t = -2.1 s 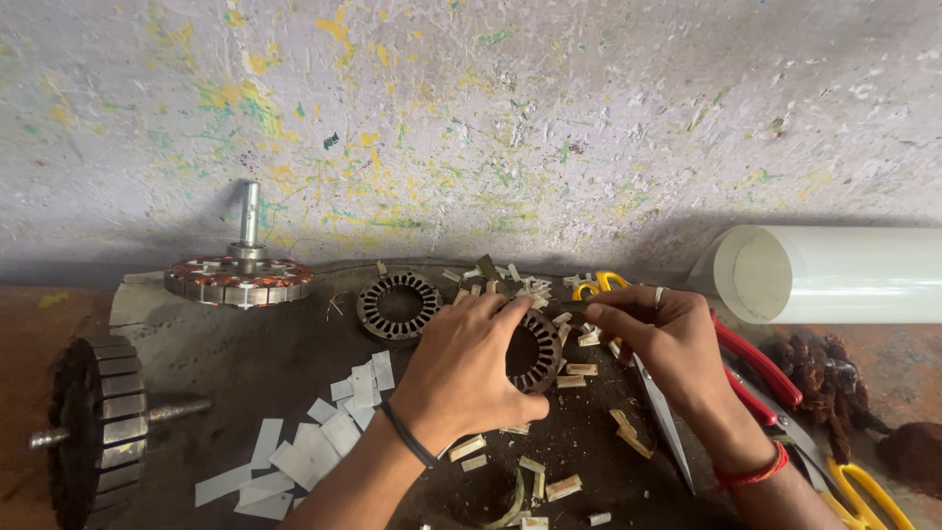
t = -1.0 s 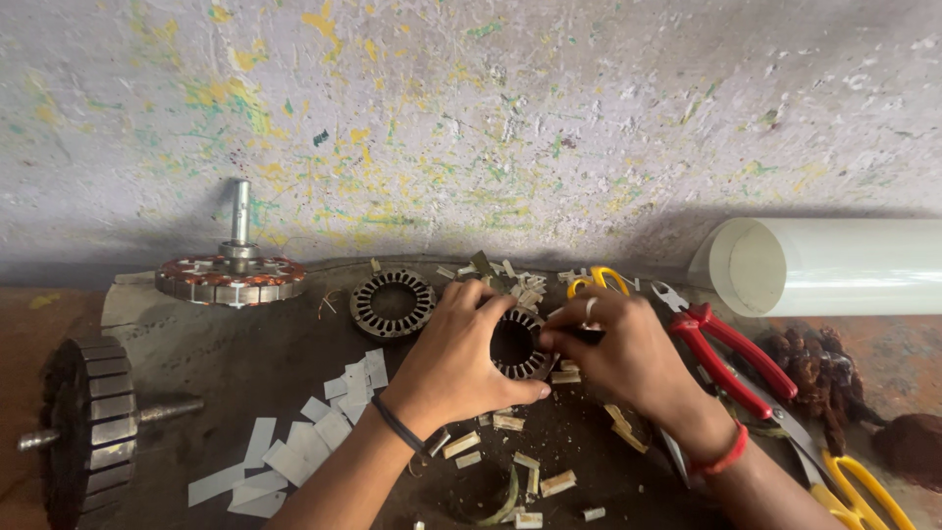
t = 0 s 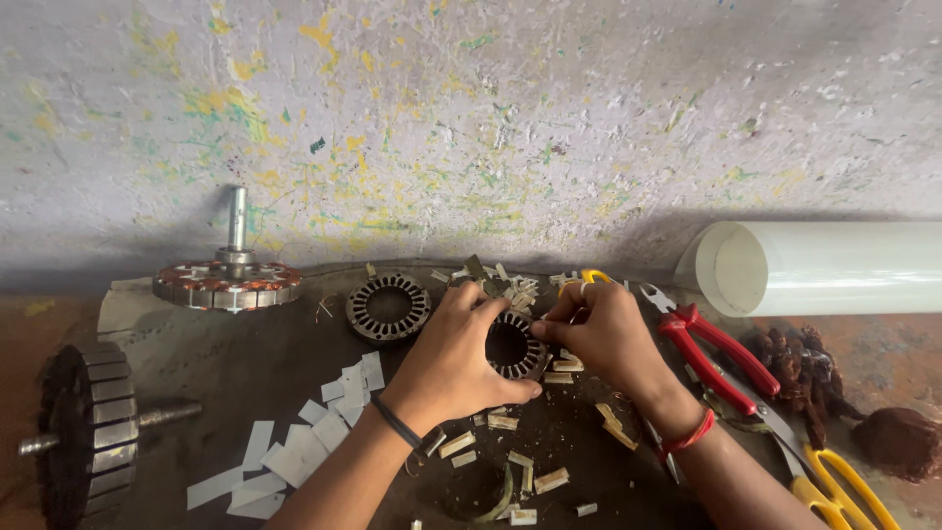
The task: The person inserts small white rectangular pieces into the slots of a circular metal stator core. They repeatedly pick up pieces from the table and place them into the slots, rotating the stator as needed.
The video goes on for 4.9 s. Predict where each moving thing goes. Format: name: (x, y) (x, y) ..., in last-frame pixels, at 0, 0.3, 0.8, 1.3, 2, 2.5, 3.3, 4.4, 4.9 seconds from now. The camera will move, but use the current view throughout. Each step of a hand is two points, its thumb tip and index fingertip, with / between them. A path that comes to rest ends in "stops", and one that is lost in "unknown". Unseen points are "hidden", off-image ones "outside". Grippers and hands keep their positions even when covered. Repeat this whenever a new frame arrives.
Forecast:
left hand: (534, 394)/(498, 301) (534, 393)/(497, 302) (530, 390)/(499, 299) (530, 396)/(499, 304) (529, 390)/(497, 282) (531, 389)/(500, 288) stops

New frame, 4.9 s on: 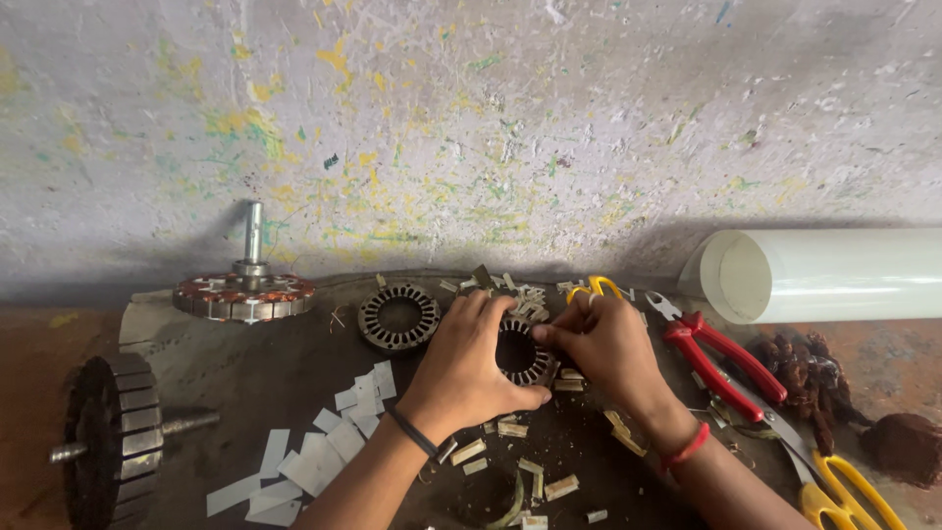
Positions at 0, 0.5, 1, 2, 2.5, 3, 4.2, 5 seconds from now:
right hand: (540, 341)/(560, 341) (536, 349)/(559, 347) (544, 348)/(557, 328) (536, 349)/(557, 341) (538, 344)/(546, 328) (542, 349)/(550, 342) stops

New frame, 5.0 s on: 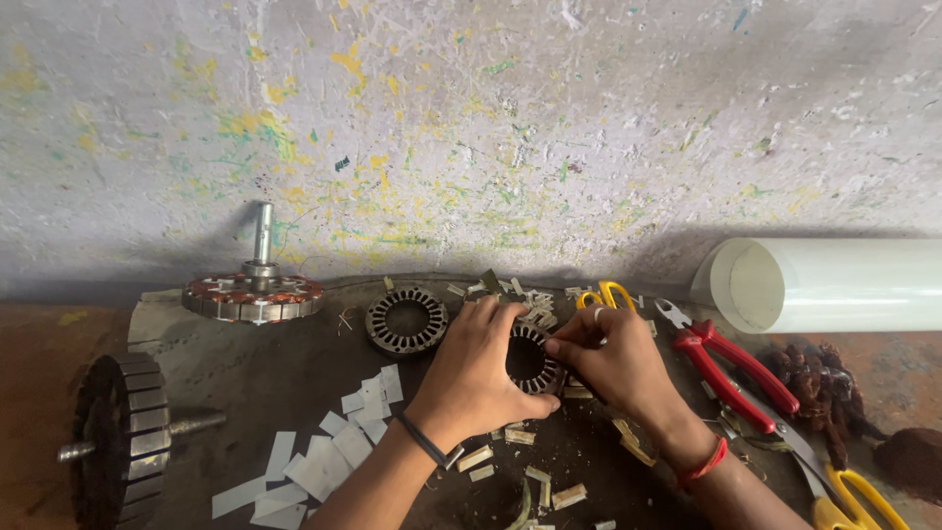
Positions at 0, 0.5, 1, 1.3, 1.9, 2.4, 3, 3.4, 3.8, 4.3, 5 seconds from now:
right hand: (557, 352)/(565, 346) (550, 358)/(558, 355) (549, 356)/(559, 353) (548, 359)/(558, 354) (560, 354)/(564, 341) (569, 339)/(567, 332) (552, 364)/(558, 357) (550, 375)/(547, 373) (556, 367)/(550, 360) (546, 373)/(548, 365) (580, 342)/(583, 336)

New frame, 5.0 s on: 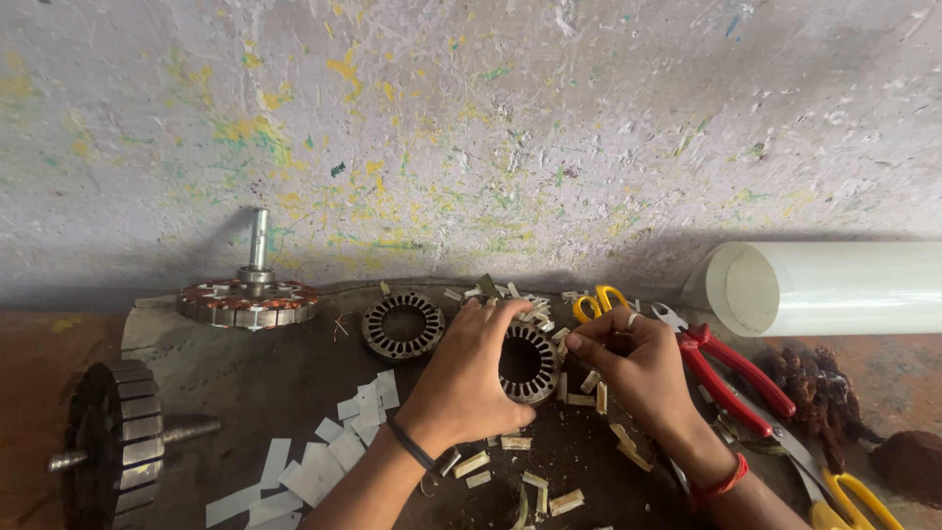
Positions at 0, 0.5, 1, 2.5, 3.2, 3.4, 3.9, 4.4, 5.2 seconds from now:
left hand: (527, 404)/(527, 306) (535, 410)/(525, 309) (535, 405)/(522, 310) (534, 397)/(512, 314) (535, 398)/(512, 312) (536, 399)/(511, 308) (546, 408)/(510, 304) (534, 404)/(526, 311) (530, 400)/(518, 311)
right hand: (576, 345)/(579, 340) (549, 369)/(553, 363) (540, 388)/(547, 381) (549, 383)/(560, 375) (549, 351)/(558, 346) (540, 356)/(546, 349) (557, 341)/(563, 340) (550, 358)/(561, 360) (540, 357)/(562, 357)

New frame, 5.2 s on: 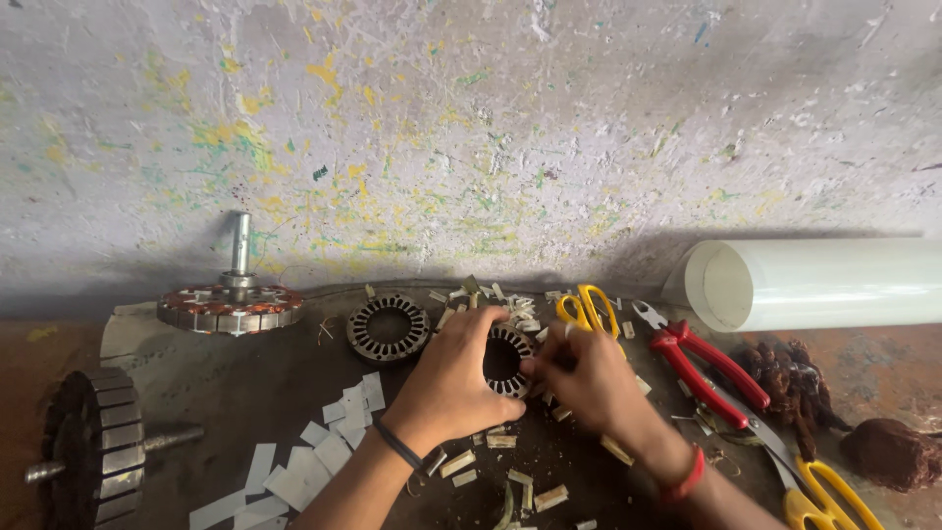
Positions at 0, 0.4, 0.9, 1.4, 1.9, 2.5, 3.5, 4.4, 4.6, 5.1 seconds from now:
right hand: (525, 357)/(547, 357) (525, 354)/(542, 361) (524, 347)/(548, 352) (525, 345)/(548, 347) (520, 353)/(539, 354) (518, 353)/(540, 353) (525, 343)/(544, 346) (524, 352)/(540, 357) (519, 361)/(536, 366) (511, 360)/(527, 355)

